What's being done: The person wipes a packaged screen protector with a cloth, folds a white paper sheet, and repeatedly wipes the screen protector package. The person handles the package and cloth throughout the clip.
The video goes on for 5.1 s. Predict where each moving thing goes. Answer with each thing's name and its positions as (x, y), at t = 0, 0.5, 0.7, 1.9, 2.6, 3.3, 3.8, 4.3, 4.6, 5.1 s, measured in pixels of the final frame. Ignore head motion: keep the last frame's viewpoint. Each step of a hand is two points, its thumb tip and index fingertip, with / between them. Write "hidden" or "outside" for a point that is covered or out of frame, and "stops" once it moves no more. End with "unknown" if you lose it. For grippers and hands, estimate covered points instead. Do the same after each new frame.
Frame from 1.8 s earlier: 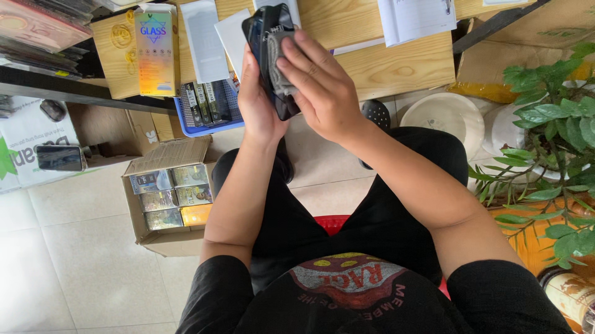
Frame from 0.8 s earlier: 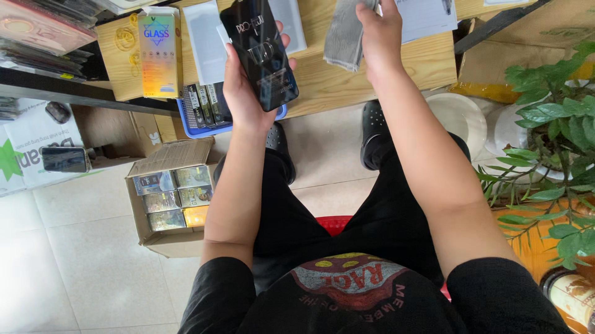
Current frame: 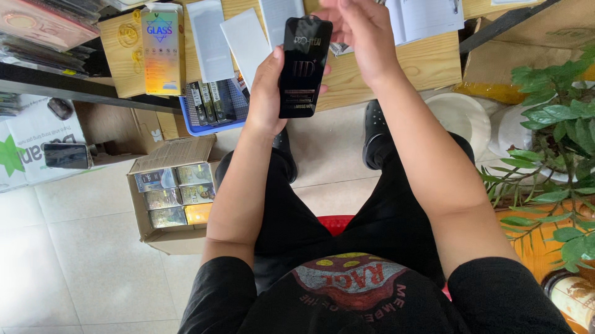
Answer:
black HD+ screen protector: (304, 68) (328, 55) (328, 42) (328, 49) (328, 50) (328, 50) (329, 51) (333, 46) (321, 38) (319, 39)
gray cleaning cloth: (350, 20) (362, 13) stops
left hand: (281, 48)/(312, 43) (307, 60)/(312, 44) (331, 88)/(302, 30) (323, 82)/(304, 44) (325, 84)/(306, 47) (337, 90)/(296, 35) (337, 90)/(296, 37) (335, 89)/(297, 34) (329, 80)/(288, 31) (327, 72)/(284, 32)
right hand: outside/(321, 3) (350, 10)/(346, 23) (355, 9)/(350, 15) (363, 18)/(370, 27) (364, 19)/(364, 21) (364, 16)/(365, 17) (362, 17)/(361, 15) (370, 8)/(361, 8) (373, 4)/(360, 11) (345, 16)/(328, 25)

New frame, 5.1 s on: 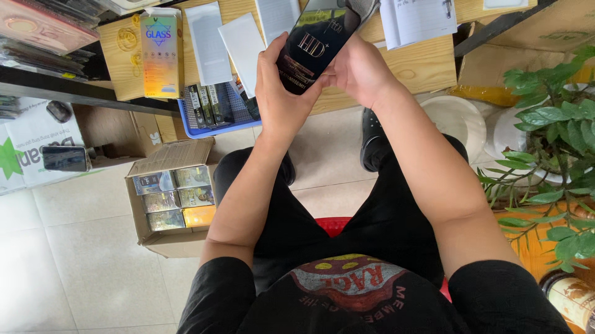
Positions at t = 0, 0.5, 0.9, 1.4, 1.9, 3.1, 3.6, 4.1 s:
black HD+ screen protector: (315, 43) (320, 41) (321, 40) (322, 45) (311, 40) (304, 38) (325, 44) (334, 55)
left hand: (323, 75)/(281, 36) (323, 75)/(284, 31) (325, 72)/(286, 31) (320, 77)/(288, 33) (314, 71)/(275, 33) (310, 69)/(268, 33) (329, 78)/(276, 34) (332, 88)/(287, 35)
right hand: (341, 21)/(324, 30) (350, 12)/(320, 22) (364, 2)/(319, 12) outside outside/(349, 4) outside (379, 7)/(316, 12) (373, 5)/outside

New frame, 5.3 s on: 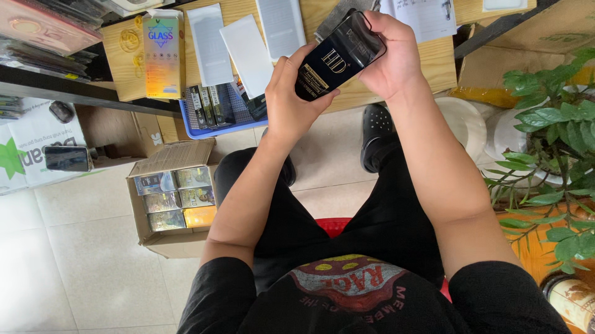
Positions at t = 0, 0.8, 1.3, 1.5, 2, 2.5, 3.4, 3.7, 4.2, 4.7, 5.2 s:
black HD+ screen protector: (338, 57) (321, 47) (296, 35) (302, 34) (317, 43) (312, 44) (322, 46) stops
left hand: (336, 91)/(311, 44) (328, 81)/(285, 38) (316, 66)/(258, 34) (319, 65)/(261, 35) (322, 72)/(273, 39) (319, 66)/(271, 41) (320, 71)/(281, 43) stops
right hand: (366, 15)/(357, 25) (377, 2)/(348, 11) (342, 34)/(303, 67) (355, 27)/(314, 60) (410, 3)/(356, 13) (375, 10)/(323, 29) (369, 16)/(361, 27) (368, 18)/(356, 24) (367, 20)/(361, 29) (366, 17)/(365, 37) (368, 20)/(370, 34)

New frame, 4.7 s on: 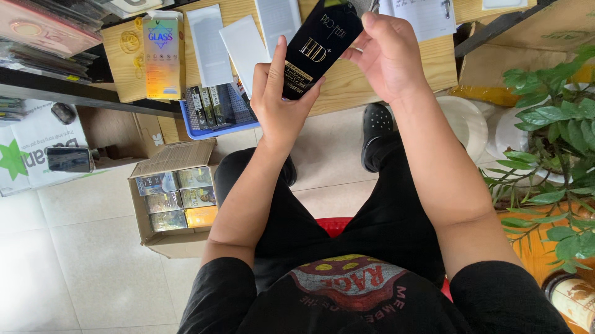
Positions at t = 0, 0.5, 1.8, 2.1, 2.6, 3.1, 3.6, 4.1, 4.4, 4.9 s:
black HD+ screen protector: (318, 47) (320, 48) (319, 76) (311, 70) (296, 62) (298, 61) (297, 60) (290, 60) (268, 54) (257, 54)
gray cleaning cloth: (358, 19) (358, 19) (358, 19) (352, 24) (342, 33) (281, 48) (286, 54) (283, 67) (271, 95) (296, 95)
left hand: (319, 74)/(278, 43) (319, 75)/(279, 43) (297, 64)/(317, 43) (288, 65)/(309, 39) (273, 63)/(284, 49) (289, 62)/(286, 29) (266, 65)/(286, 41) (249, 62)/(281, 45) (211, 66)/(240, 28) (238, 60)/(230, 28)
right hand: (364, 17)/(363, 37) (365, 19)/(368, 33) (345, 27)/(343, 18) (345, 22)/(358, 30) (343, 44)/(349, 44) (323, 74)/(302, 47) (296, 81)/(280, 59) (282, 99)/(269, 76) (265, 119)/(257, 101) (305, 90)/(303, 80)

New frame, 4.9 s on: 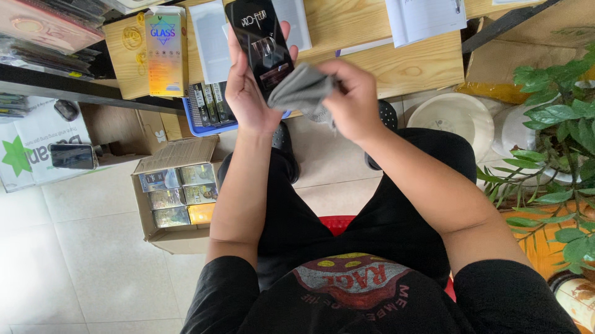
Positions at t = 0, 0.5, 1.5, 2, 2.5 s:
black HD+ screen protector: (261, 49) (324, 78) (324, 83) (273, 51) (271, 57)
gray cleaning cloth: (303, 92) (345, 33) (346, 35) (284, 99) (353, 33)
left hand: (242, 55)/(234, 23) (309, 83)/(317, 44) (317, 86)/(328, 47) (250, 51)/(266, 28) (240, 47)/(269, 23)
right hand: (311, 86)/(308, 76) (342, 21)/(358, 29) (346, 25)/(357, 28) (285, 89)/(296, 88) (354, 22)/(364, 14)

